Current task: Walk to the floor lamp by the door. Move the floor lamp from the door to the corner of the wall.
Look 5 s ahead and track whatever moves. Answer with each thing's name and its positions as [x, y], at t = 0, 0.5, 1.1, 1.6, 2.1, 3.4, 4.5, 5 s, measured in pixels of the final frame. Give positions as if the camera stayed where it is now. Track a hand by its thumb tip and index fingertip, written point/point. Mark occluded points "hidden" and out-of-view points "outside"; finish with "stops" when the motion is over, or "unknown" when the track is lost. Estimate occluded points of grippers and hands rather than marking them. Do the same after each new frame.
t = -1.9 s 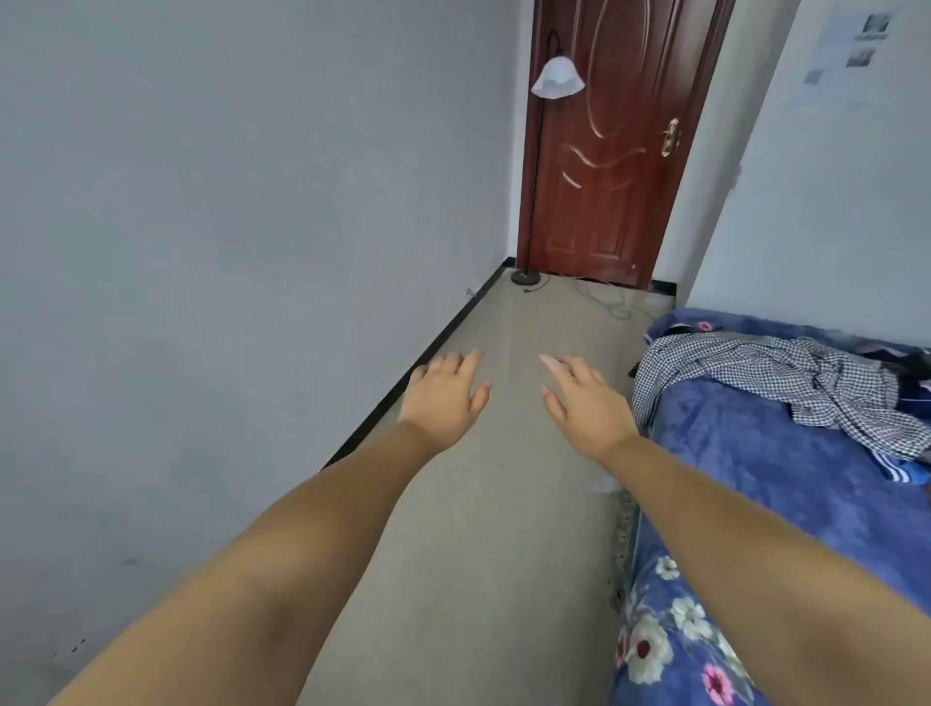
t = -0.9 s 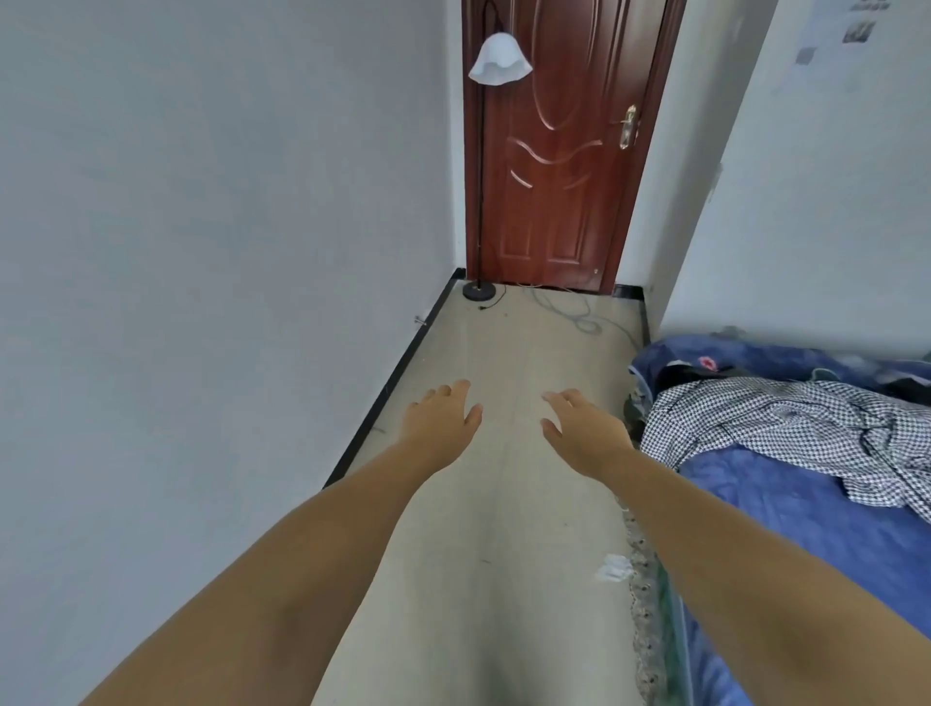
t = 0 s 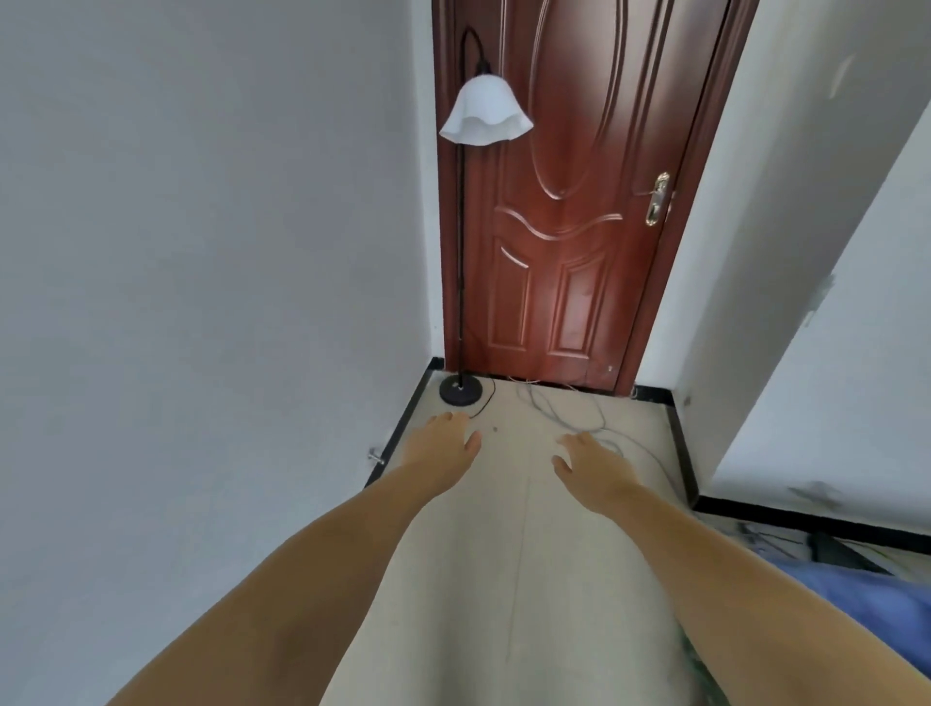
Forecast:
black floor lamp with white shade: [461, 240] [461, 240] [461, 240] [461, 240] [458, 269] [428, 254] [384, 285] [218, 610]
black lamp power cord with switch and plug: [487, 400] [487, 400] [487, 400] [487, 400] [459, 372] [433, 319] [289, 395] outside
left hand: [474, 429]/[463, 420] [503, 295]/[498, 299] [496, 266]/[491, 272] [473, 275]/[457, 277] [460, 277]/[460, 279] [439, 251]/[444, 250] [405, 272]/[434, 265] [297, 495]/[348, 486]
right hand: [555, 455]/[559, 445] [558, 313]/[561, 315] [521, 276]/[522, 280] [497, 310]/[497, 311] [479, 339]/[481, 333] [449, 301]/[449, 307] [435, 353]/[436, 359] [384, 591]/[383, 607]

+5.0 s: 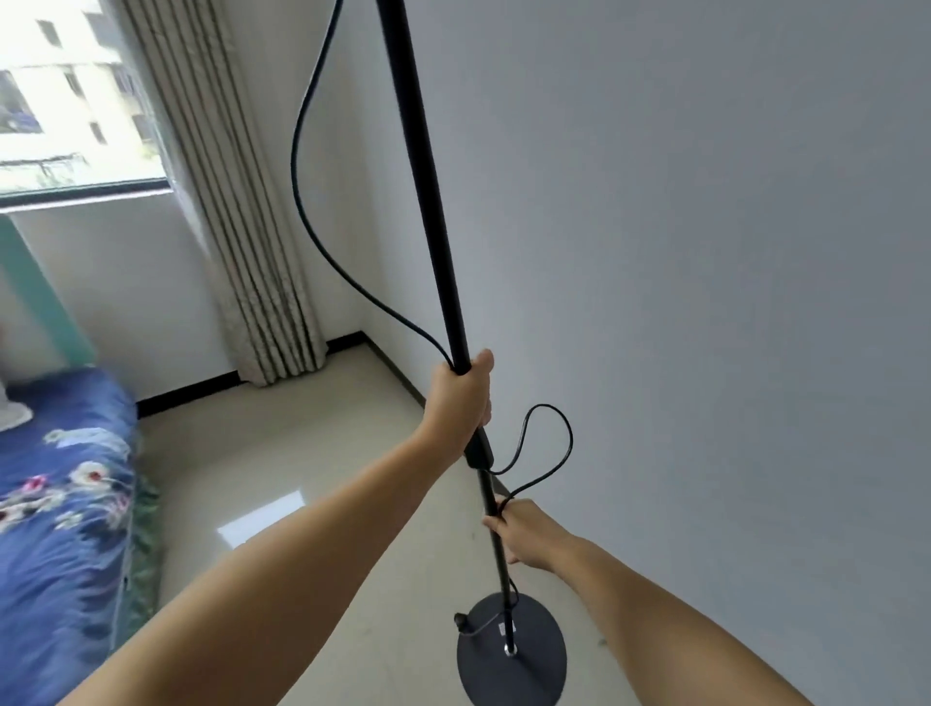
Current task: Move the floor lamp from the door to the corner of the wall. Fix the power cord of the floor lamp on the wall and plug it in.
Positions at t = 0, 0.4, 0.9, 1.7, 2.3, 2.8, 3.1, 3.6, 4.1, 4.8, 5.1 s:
black floor lamp with white shade: [457, 342] [314, 243] [266, 197] [282, 199] [312, 238] [316, 246] [316, 260] stops
black lamp power cord with switch and plug: [541, 406] [393, 309] [332, 254] [321, 234] [340, 266] [354, 276] [350, 298] [362, 293] [373, 286] stops
left hand: [487, 365]/[469, 382] [333, 257]/[322, 261] [276, 206]/[264, 205] [287, 202]/[282, 205] [312, 235]/[311, 241] [315, 243]/[315, 246] [322, 258]/[316, 247] [353, 293]/[351, 280] [370, 288]/[369, 291] stops
right hand: [484, 517]/[484, 527] [353, 371]/[354, 378] [294, 290]/[295, 296] [298, 258]/[299, 257] [317, 286]/[319, 293] [321, 289]/[323, 294] [336, 303]/[334, 308] [362, 302]/[362, 303] [378, 292]/[376, 296] stops

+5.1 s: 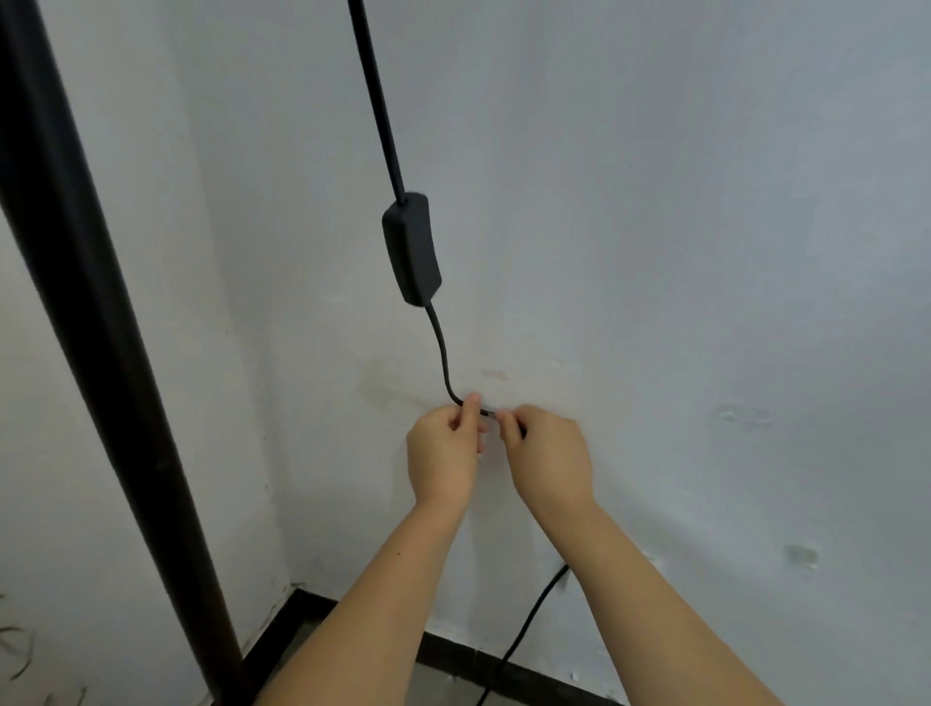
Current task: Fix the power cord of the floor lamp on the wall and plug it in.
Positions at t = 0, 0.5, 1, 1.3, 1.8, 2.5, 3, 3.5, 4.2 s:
black lamp power cord with switch and plug: [487, 413] [510, 430] [597, 421] [602, 417] [605, 418] [599, 413] [597, 412] [589, 399] [592, 398]
right hand: [506, 404]/[506, 436] [575, 497]/[560, 523] [786, 419]/[781, 439] [786, 404]/[777, 431] [854, 556]/[829, 567] [781, 578]/[749, 586] [656, 613]/[651, 621] [627, 655]/[626, 660] [631, 663]/[625, 669]

